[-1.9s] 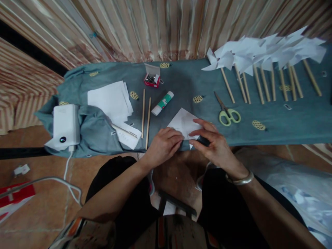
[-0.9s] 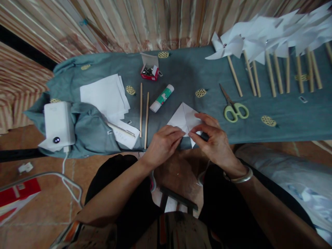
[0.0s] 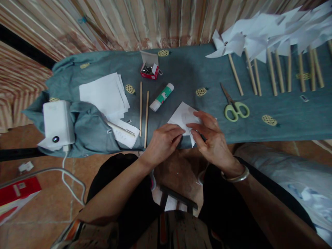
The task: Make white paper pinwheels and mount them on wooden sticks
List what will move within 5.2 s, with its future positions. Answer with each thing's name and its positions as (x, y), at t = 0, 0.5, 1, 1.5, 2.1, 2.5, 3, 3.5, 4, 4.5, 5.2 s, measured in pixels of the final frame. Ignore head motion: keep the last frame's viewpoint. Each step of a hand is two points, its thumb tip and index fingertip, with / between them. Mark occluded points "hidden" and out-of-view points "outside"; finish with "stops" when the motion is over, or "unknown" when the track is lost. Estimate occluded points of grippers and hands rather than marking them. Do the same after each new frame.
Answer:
left hand: (181, 135)/(186, 133) (182, 136)/(187, 133) (181, 135)/(185, 133) (188, 142)/(188, 135) (188, 144)/(189, 142) (187, 143)/(193, 136) (188, 146)/(192, 140) (188, 146)/(192, 141) (187, 145)/(191, 142) (190, 145)/(190, 142) (174, 130)/(179, 127)
right hand: (194, 132)/(186, 127) (194, 134)/(181, 129) (202, 129)/(195, 116) (200, 138)/(194, 130) (200, 139)/(198, 137) (197, 134)/(195, 135) (194, 133)/(193, 134) (195, 133)/(193, 135) (195, 135)/(188, 131) (192, 138)/(184, 132) (206, 133)/(196, 120)

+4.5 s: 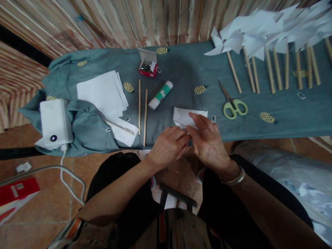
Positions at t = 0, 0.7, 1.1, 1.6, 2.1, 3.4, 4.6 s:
white paper pinwheel: (186, 118) (187, 122) (188, 121) stops
left hand: (189, 143)/(189, 140) (173, 128)/(178, 125) (190, 141)/(190, 136) (187, 141)/(188, 139) (186, 144)/(194, 136) (187, 145)/(192, 140) (174, 129)/(181, 126)
right hand: (191, 136)/(183, 130) (205, 130)/(195, 117) (203, 134)/(196, 126) (203, 135)/(202, 135) (197, 131)/(194, 132) (196, 131)/(189, 129) (209, 129)/(200, 123)

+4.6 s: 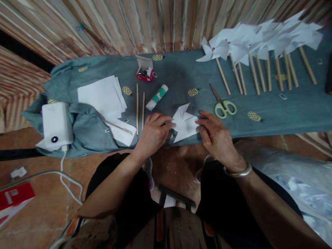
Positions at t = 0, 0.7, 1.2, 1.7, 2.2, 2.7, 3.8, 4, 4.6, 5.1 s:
left hand: (170, 128)/(176, 126) (183, 138)/(182, 136) (182, 141)/(182, 138) (181, 141)/(183, 138) (180, 141)/(185, 135) (181, 141)/(184, 138) (181, 142)/(183, 140) (181, 142)/(183, 140) (180, 142)/(183, 138) (173, 142)/(179, 139)
right hand: (202, 128)/(193, 122) (202, 133)/(193, 129) (195, 133)/(194, 133) (190, 130)/(187, 130) (187, 130)/(183, 130) (186, 130)/(183, 128) (187, 133)/(179, 129) (189, 135)/(179, 129) stops

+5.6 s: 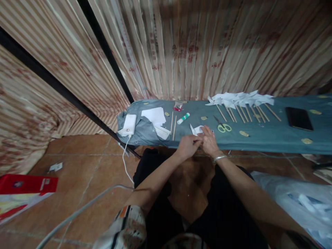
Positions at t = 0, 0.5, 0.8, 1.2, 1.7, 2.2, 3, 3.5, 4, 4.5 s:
white paper pinwheel: (197, 131) (195, 131) (196, 131) (197, 130) (198, 130) (197, 130) (199, 129) (199, 130) (199, 129) (200, 124)
left hand: (199, 142)/(204, 142) (185, 135)/(189, 135) (193, 125)/(197, 124) (194, 121)/(197, 120) (193, 122)/(197, 122) (194, 124)/(198, 124) (193, 127)/(192, 122) (193, 127)/(189, 122) (193, 127)/(188, 121) (202, 124)/(201, 125)

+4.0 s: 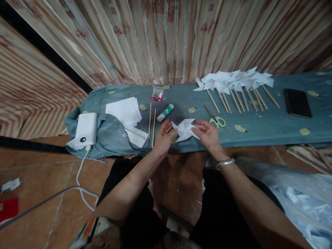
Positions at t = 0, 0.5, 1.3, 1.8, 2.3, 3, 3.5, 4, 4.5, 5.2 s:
white paper pinwheel: (185, 129) (187, 125) (186, 125) (184, 124) (172, 114) (114, 98) (109, 99) (115, 101) (117, 100) (120, 100)
left hand: (178, 129)/(170, 120) (189, 129)/(188, 127) (191, 129)/(187, 127) (187, 126)/(184, 125) (174, 115)/(171, 115) (122, 101)/(120, 102) (114, 101)/(114, 101) (119, 101)/(120, 101) (120, 101)/(121, 100) (123, 102)/(124, 101)
right hand: (191, 128)/(194, 123) (195, 122)/(197, 117) (195, 126)/(197, 118) (199, 124)/(199, 118) (199, 122)/(198, 119) (180, 131)/(178, 132) (159, 98)/(157, 99) (156, 97)/(157, 96) (156, 96)/(156, 96) (156, 94)/(155, 96)

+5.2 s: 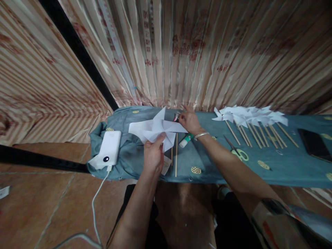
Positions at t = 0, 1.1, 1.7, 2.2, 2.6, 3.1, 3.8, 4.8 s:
white paper pinwheel: (163, 129) (199, 137) (203, 141) (196, 136) (166, 127) (160, 127) (199, 144) (223, 158)
left hand: (168, 133)/(163, 129) (203, 141)/(197, 138) (208, 144)/(201, 141) (199, 140)/(193, 137) (172, 131)/(165, 126) (164, 131)/(161, 127) (203, 147)/(198, 145) (226, 161)/(220, 160)
right hand: (181, 119)/(179, 120) (214, 154)/(210, 152) (211, 157)/(207, 155) (210, 153)/(207, 154) (199, 138)/(197, 139) (180, 118)/(182, 118) (210, 160)/(206, 160) (230, 169)/(228, 169)

